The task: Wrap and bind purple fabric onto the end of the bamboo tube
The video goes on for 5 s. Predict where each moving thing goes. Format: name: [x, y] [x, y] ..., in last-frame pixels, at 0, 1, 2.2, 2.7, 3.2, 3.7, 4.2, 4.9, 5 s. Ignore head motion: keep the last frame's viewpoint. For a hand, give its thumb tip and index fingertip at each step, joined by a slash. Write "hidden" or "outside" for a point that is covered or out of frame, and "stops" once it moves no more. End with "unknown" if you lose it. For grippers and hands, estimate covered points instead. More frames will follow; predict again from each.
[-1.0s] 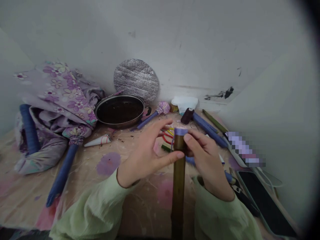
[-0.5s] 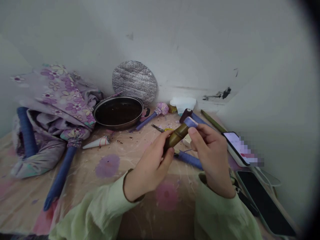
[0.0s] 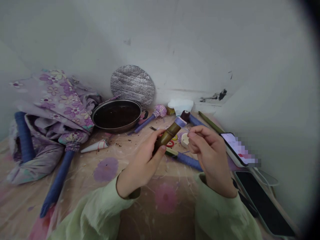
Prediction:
green bamboo tube: [161, 142] [158, 158] [154, 159] [155, 163] [154, 166] [152, 174] [160, 151] [154, 150] [153, 157]
purple fabric strip: [181, 123] [185, 129] [181, 127] [182, 129] [181, 130] [182, 133] [185, 132] [176, 125] [176, 125]
left hand: [165, 147]/[168, 130] [172, 151]/[173, 140] [167, 144]/[173, 146] [166, 145]/[173, 152] [165, 143]/[179, 153] [165, 147]/[179, 161] [173, 152]/[172, 129] [169, 147]/[168, 127] [169, 147]/[168, 128]
right hand: [189, 133]/[189, 138] [188, 136]/[188, 141] [185, 135]/[185, 138] [185, 136]/[186, 140] [184, 138]/[185, 142] [183, 140]/[181, 131] [182, 137]/[181, 128] [187, 137]/[185, 141] [186, 137]/[184, 141]

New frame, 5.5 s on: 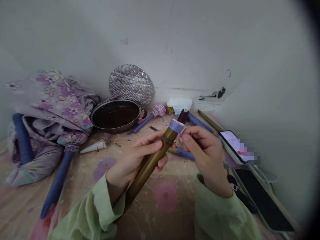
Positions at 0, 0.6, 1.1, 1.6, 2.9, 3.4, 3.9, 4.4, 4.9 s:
green bamboo tube: [150, 165] [144, 176] [143, 178] [146, 177] [164, 172] [157, 188] [161, 192] [162, 195] [159, 197]
purple fabric strip: [177, 127] [176, 128] [176, 129] [176, 130] [170, 139] [167, 145] [165, 145] [163, 145] [161, 150]
left hand: [164, 143]/[172, 133] [161, 141]/[174, 146] [166, 143]/[176, 139] [166, 141]/[176, 136] [168, 154]/[168, 130] [160, 153]/[168, 144] [154, 146]/[158, 148] [154, 158]/[165, 162] [155, 158]/[159, 157]
right hand: [183, 136]/[182, 140] [181, 135]/[180, 139] [180, 135]/[180, 140] [181, 137]/[181, 142] [171, 142]/[166, 135] [166, 144]/[161, 142] [165, 146]/[160, 146] [165, 146]/[161, 150] [161, 151]/[156, 152]

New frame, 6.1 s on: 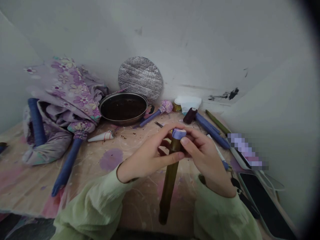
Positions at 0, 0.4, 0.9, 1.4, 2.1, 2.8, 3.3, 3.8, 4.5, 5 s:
green bamboo tube: [170, 177] [167, 179] [163, 184] [166, 185] [162, 163] [165, 163] [160, 166] [160, 178] [153, 172] [151, 175]
left hand: [185, 156]/[186, 130] [182, 154]/[180, 128] [180, 157]/[181, 129] [178, 158]/[184, 128] [175, 145]/[180, 118] [181, 151]/[182, 128] [177, 142]/[177, 126] [175, 141]/[184, 135] [175, 134]/[177, 139] [170, 131]/[171, 138]
right hand: [180, 138]/[176, 133] [186, 140]/[187, 143] [183, 140]/[185, 143] [184, 139]/[178, 141] [182, 141]/[173, 132] [180, 141]/[175, 129] [187, 137]/[186, 143] [185, 139]/[185, 144] [181, 138]/[182, 139] [179, 137]/[175, 138]

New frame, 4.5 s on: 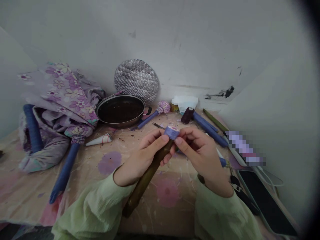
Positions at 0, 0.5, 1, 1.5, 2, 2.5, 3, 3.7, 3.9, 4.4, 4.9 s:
green bamboo tube: [149, 174] [147, 177] [158, 168] [155, 167] [154, 166] [156, 168] [162, 170] [162, 170] [155, 170] [154, 176] [144, 174]
purple fabric strip: [171, 133] [171, 133] [175, 128] [179, 127] [175, 128] [168, 132] [167, 134] [166, 135] [165, 135] [163, 133] [163, 133]
left hand: [170, 135]/[173, 140] [165, 132]/[166, 139] [178, 147]/[176, 136] [173, 139]/[176, 126] [170, 139]/[174, 128] [169, 137]/[171, 126] [172, 137]/[170, 132] [166, 133]/[168, 135] [164, 131]/[164, 132] [161, 128]/[161, 129] [161, 127]/[160, 130]
right hand: [176, 139]/[178, 140] [174, 138]/[171, 139] [178, 133]/[175, 135] [182, 136]/[182, 141] [178, 135]/[179, 137] [174, 136]/[176, 134] [173, 136]/[170, 133] [172, 134]/[175, 130] [172, 134]/[174, 131] [170, 138]/[171, 140] [168, 137]/[169, 139]

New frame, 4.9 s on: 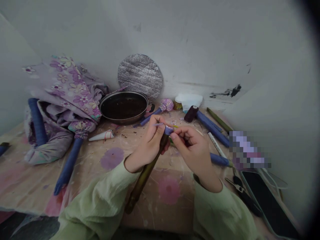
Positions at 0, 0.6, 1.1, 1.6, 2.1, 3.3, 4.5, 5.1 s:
green bamboo tube: [147, 171] [148, 162] [150, 160] [152, 159] [153, 161] [156, 162] [159, 174] [164, 178]
purple fabric strip: [168, 130] [163, 129] [162, 126] [164, 127] [165, 128] [170, 125] [179, 131] [184, 129]
left hand: [166, 124]/[165, 127] [157, 118]/[158, 123] unknown
right hand: [172, 135]/[173, 137] [171, 141]/[171, 143] [162, 151]/[159, 148] [161, 159]/[156, 154] [165, 161]/[164, 162] [189, 133]/[188, 136] [190, 136]/[188, 139] [193, 137]/[190, 140]

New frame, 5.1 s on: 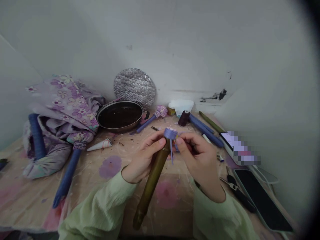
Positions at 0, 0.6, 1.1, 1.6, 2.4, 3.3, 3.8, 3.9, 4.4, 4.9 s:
green bamboo tube: [154, 179] [139, 194] [151, 161] [148, 157] [145, 187] [154, 192] [157, 205] [158, 203] [160, 201] [157, 179]
purple fabric strip: [170, 135] [165, 147] [164, 147] [161, 146] [167, 147] [166, 152] [161, 159] [162, 158] [162, 157] [173, 148]
left hand: [167, 140]/[171, 133] [159, 150]/[162, 153] [159, 164]/[161, 150] [155, 161]/[156, 146] [164, 162]/[163, 151] [159, 156]/[161, 147] [159, 156]/[164, 154] [159, 156]/[164, 155] [160, 158]/[164, 151] [169, 174]/[167, 162]
right hand: [177, 141]/[176, 144] [165, 152]/[163, 142] [163, 150]/[162, 144] [168, 155]/[169, 158] [171, 154]/[171, 158] [167, 158]/[164, 159] [164, 161]/[162, 163] [164, 162]/[163, 164] [165, 160]/[164, 163] [176, 154]/[175, 154]

